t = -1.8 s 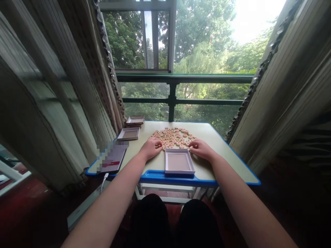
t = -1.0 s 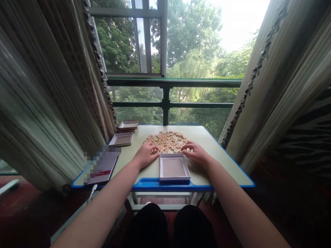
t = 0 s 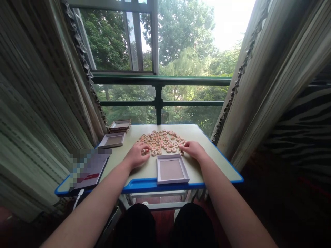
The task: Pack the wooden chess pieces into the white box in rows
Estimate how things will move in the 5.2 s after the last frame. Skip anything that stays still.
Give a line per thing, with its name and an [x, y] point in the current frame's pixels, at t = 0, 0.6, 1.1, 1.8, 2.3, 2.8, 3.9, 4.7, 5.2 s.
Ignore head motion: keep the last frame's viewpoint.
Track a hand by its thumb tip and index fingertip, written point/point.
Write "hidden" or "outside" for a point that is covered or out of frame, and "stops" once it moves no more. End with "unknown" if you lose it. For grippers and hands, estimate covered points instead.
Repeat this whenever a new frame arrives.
left hand: [148, 153]/[149, 151] [148, 153]/[148, 151] [148, 153]/[148, 152] [153, 153]/[146, 142] [153, 153]/[143, 141] [145, 152]/[143, 140] [158, 143]/[158, 143] stops
right hand: [180, 147]/[185, 150] [186, 148]/[181, 148] [181, 151]/[177, 149] [175, 147]/[173, 143] [176, 147]/[178, 140] [183, 151]/[178, 142] [174, 146]/[172, 147] [168, 157]/[165, 156] [168, 156]/[167, 156]

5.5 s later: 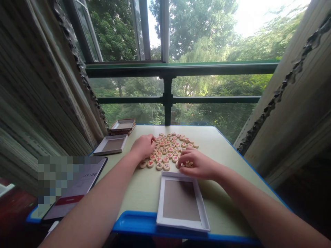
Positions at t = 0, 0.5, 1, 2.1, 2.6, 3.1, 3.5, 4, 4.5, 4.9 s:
left hand: [153, 143]/[155, 142] [151, 141]/[154, 144] [148, 141]/[153, 141] [173, 157]/[176, 157] [170, 155]/[174, 153] [163, 147]/[165, 146] [172, 153]/[175, 153] [172, 152]/[175, 150] [167, 148]/[168, 144] [171, 149]/[172, 147]
right hand: [182, 169]/[179, 170] [180, 175]/[182, 177] [187, 171]/[182, 175] [181, 156]/[179, 157] [184, 154]/[180, 155] [185, 153]/[182, 154] [186, 152]/[183, 153] [196, 146]/[191, 146] [190, 146]/[188, 144] [186, 147]/[181, 145]

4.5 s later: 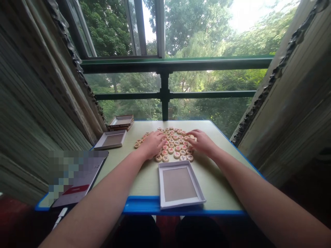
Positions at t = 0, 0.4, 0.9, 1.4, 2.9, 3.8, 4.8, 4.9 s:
left hand: [166, 140]/[166, 137] [169, 141]/[170, 140] [171, 143]/[172, 144] [169, 143]/[172, 143] [152, 148]/[152, 148] [163, 150]/[163, 149] [162, 155]/[163, 154] [162, 152]/[160, 153]
right hand: [187, 138]/[185, 137] [183, 139]/[179, 138] [189, 140]/[185, 141] [193, 142]/[187, 141] [172, 161]/[177, 163] [176, 146]/[175, 149] [190, 145]/[180, 146] [191, 145]/[180, 145]

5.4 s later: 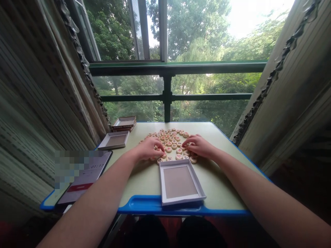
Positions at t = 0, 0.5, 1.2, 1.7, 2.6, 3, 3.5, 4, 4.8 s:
right hand: [187, 146]/[182, 147] [185, 146]/[183, 147] [183, 147]/[182, 148] [181, 151]/[180, 150] [179, 155]/[177, 154] [180, 163]/[180, 164] [194, 140]/[192, 140] [196, 145]/[194, 144] [188, 142]/[186, 141]

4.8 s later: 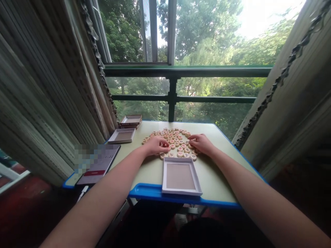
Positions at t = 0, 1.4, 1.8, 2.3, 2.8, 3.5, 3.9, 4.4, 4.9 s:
left hand: [169, 151]/[169, 147] [167, 146]/[165, 144] [171, 152]/[171, 149] [160, 135]/[158, 133] [150, 133]/[154, 131] [151, 136]/[151, 135] [150, 135]/[150, 134] [151, 135]/[150, 137] [150, 138]/[149, 139]
right hand: [189, 142]/[187, 140] [189, 140]/[188, 140] [191, 139]/[189, 141] [182, 142]/[180, 140] [161, 133]/[162, 130] [165, 139]/[165, 137] [164, 139]/[163, 137] [157, 142]/[154, 140] [162, 148]/[159, 147]

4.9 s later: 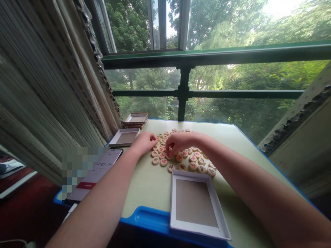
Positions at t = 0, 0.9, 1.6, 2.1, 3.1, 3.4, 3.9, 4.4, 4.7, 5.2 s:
round wooden chess piece: hidden hidden hidden [174, 144] [186, 188] [185, 190] [181, 187] [180, 185] [177, 184] [175, 186]
left hand: [157, 142]/[155, 142] [168, 144]/[170, 137] [166, 138]/[169, 137] [154, 141]/[162, 134] [179, 165]/[176, 162] [182, 164]/[180, 163] [174, 182]/[173, 180] [177, 177]/[173, 176] stops
right hand: [171, 157]/[167, 154] [181, 141]/[176, 137] [180, 137]/[176, 137] [171, 145]/[173, 144] [188, 187]/[185, 185] [186, 184]/[184, 183] [185, 192]/[185, 184] [182, 186]/[185, 184] [178, 188]/[180, 183] [179, 188]/[179, 184]

